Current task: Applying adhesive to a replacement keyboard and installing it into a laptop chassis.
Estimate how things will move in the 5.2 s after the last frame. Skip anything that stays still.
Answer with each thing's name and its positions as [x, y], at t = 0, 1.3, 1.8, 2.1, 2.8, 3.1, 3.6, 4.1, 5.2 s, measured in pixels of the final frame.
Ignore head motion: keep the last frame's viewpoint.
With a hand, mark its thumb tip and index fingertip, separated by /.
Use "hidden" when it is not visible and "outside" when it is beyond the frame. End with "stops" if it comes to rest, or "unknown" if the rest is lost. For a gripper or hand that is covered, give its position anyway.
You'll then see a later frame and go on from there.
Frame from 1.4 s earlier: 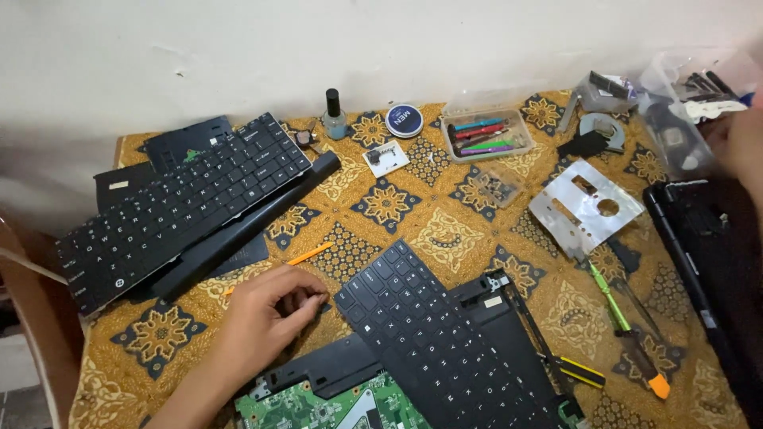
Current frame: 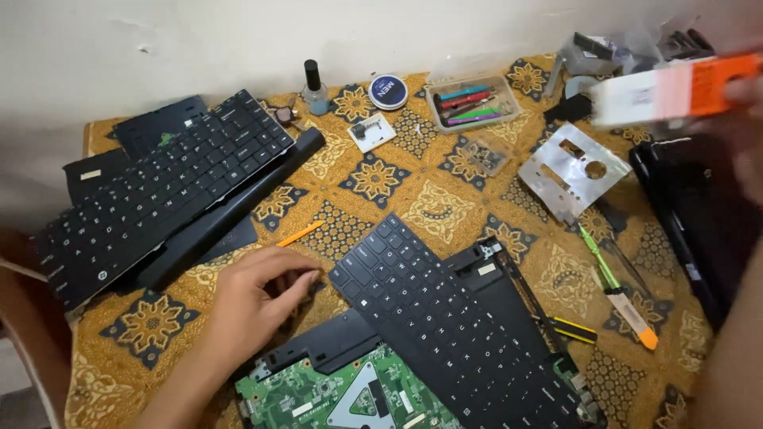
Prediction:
orange and white glue box: hidden [364, 224] [356, 213] [362, 209] [386, 206] [378, 211] [424, 182] [461, 230] [461, 230]
white glue bottle: hidden hidden hidden hidden hidden hidden [355, 191] [331, 220] [359, 242]
small white pointed cap: hidden hidden hidden hidden hidden hidden [312, 211] [308, 178] [357, 208]
left hand: [313, 280]/[320, 265] [346, 230]/[343, 217] [358, 238]/[352, 208] [340, 223]/[354, 209] [367, 234]/[362, 220] [364, 229]/[367, 210] [339, 212]/[337, 186] [322, 205]/[335, 195] [342, 239]/[361, 211]

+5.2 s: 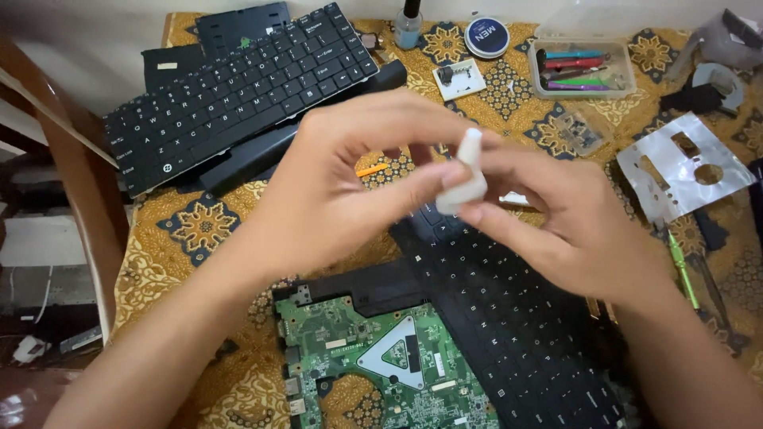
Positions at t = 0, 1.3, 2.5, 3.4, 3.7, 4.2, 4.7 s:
white glue bottle: [463, 185] [447, 179] [496, 185] hidden hidden [506, 183] [521, 195]
small white pointed cap: [471, 145] [427, 128] hidden hidden hidden hidden hidden
left hand: [464, 170]/[489, 144] [432, 129]/[462, 157] [549, 7]/[468, 94] [647, 37]/[508, 126] [640, 28]/[532, 119] [532, 3]/[466, 112] [605, 1]/[498, 89]
right hand: [466, 212]/[448, 175] [455, 202]/[438, 187] [476, 184]/[474, 216] [476, 187]/[472, 204] [480, 178]/[470, 187] [473, 179]/[463, 196] [494, 206]/[488, 242]

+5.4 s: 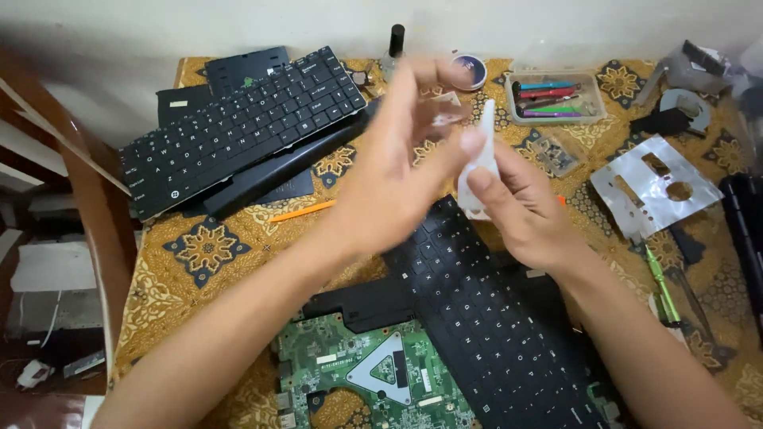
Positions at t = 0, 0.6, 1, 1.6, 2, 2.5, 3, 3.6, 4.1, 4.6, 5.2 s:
white glue bottle: [477, 176] [438, 167] [428, 171] [422, 185] [416, 185] [420, 184] [413, 182] [409, 183] [406, 184] [407, 188] [409, 175]
small white pointed cap: [488, 117] [472, 151] [442, 152] [433, 167] [429, 164] [433, 169] [427, 164] [425, 181] hidden hidden [421, 149]
left hand: [479, 130]/[466, 79] [435, 183]/[447, 159] [425, 180]/[431, 176] [423, 193]/[430, 189] [420, 194]/[422, 188] [419, 194]/[431, 182] [416, 195]/[420, 181] [420, 195]/[423, 189] [417, 196]/[421, 184] [414, 198]/[410, 196] [406, 179]/[421, 170]
right hand: [475, 173]/[445, 164] [448, 161]/[446, 150] [426, 162]/[430, 164] [423, 181]/[427, 180] [411, 172]/[455, 172] [421, 178]/[438, 179] [416, 173]/[436, 175] [415, 185]/[427, 180] [414, 172]/[434, 172] [431, 179]/[443, 185] [400, 138]/[430, 166]

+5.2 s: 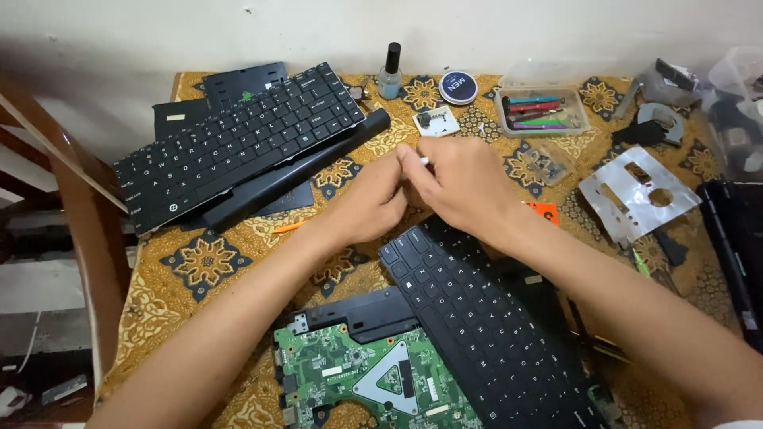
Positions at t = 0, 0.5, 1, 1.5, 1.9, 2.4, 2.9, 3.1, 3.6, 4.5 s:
white glue bottle: [410, 186] [411, 174] [411, 174] [411, 173] [411, 173] [413, 166] [408, 170] [407, 170] [411, 166] [419, 174]
small white pointed cap: [423, 161] [430, 151] hidden hidden hidden hidden [429, 142] [448, 135] [437, 187] [442, 182]
left hand: [407, 189]/[421, 181] [411, 172]/[428, 182] [423, 179]/[429, 189] [420, 181]/[410, 200] [417, 177]/[402, 197] [422, 176]/[417, 184] [422, 176]/[414, 183] [423, 176]/[413, 185] [418, 176]/[428, 166] [427, 183]/[432, 176]
right hand: [403, 150]/[431, 177] [406, 132]/[431, 169] [411, 141]/[442, 174] [412, 140]/[430, 184] [406, 136]/[424, 180] [436, 135]/[438, 151] [430, 135]/[429, 135] [447, 132]/[442, 135] [439, 174]/[431, 157] [428, 158]/[430, 155]

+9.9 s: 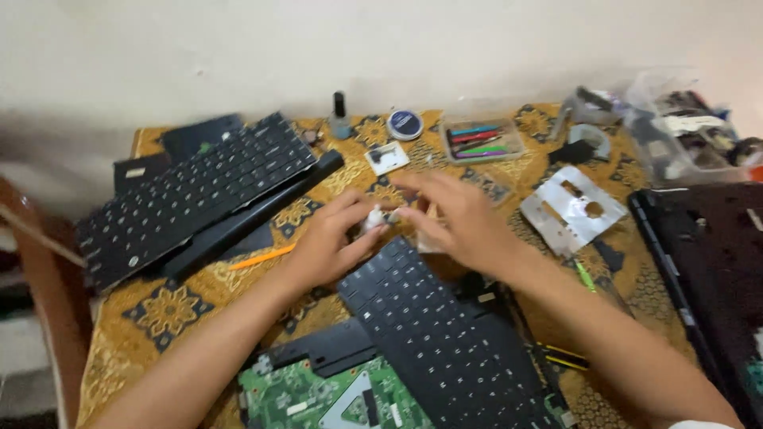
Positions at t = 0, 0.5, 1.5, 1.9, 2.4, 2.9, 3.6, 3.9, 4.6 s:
white glue bottle: [374, 220] [380, 226] [422, 286] [425, 291] [438, 306] [437, 280] [443, 257] [450, 260] [432, 272]
left hand: [388, 228]/[394, 210] [391, 236]/[392, 218] [418, 311]/[429, 279] [416, 311]/[429, 290] [425, 307]/[431, 285] [412, 279]/[424, 249] [348, 308]/[353, 294] [312, 275]/[311, 259] [315, 262]/[314, 266]
right hand: [401, 214]/[394, 181] [385, 228]/[381, 207] [434, 337]/[438, 279] [433, 345]/[460, 278] [433, 336]/[447, 283] [428, 297]/[445, 261] [439, 265]/[435, 244] [447, 266]/[445, 246] [432, 285]/[431, 255]

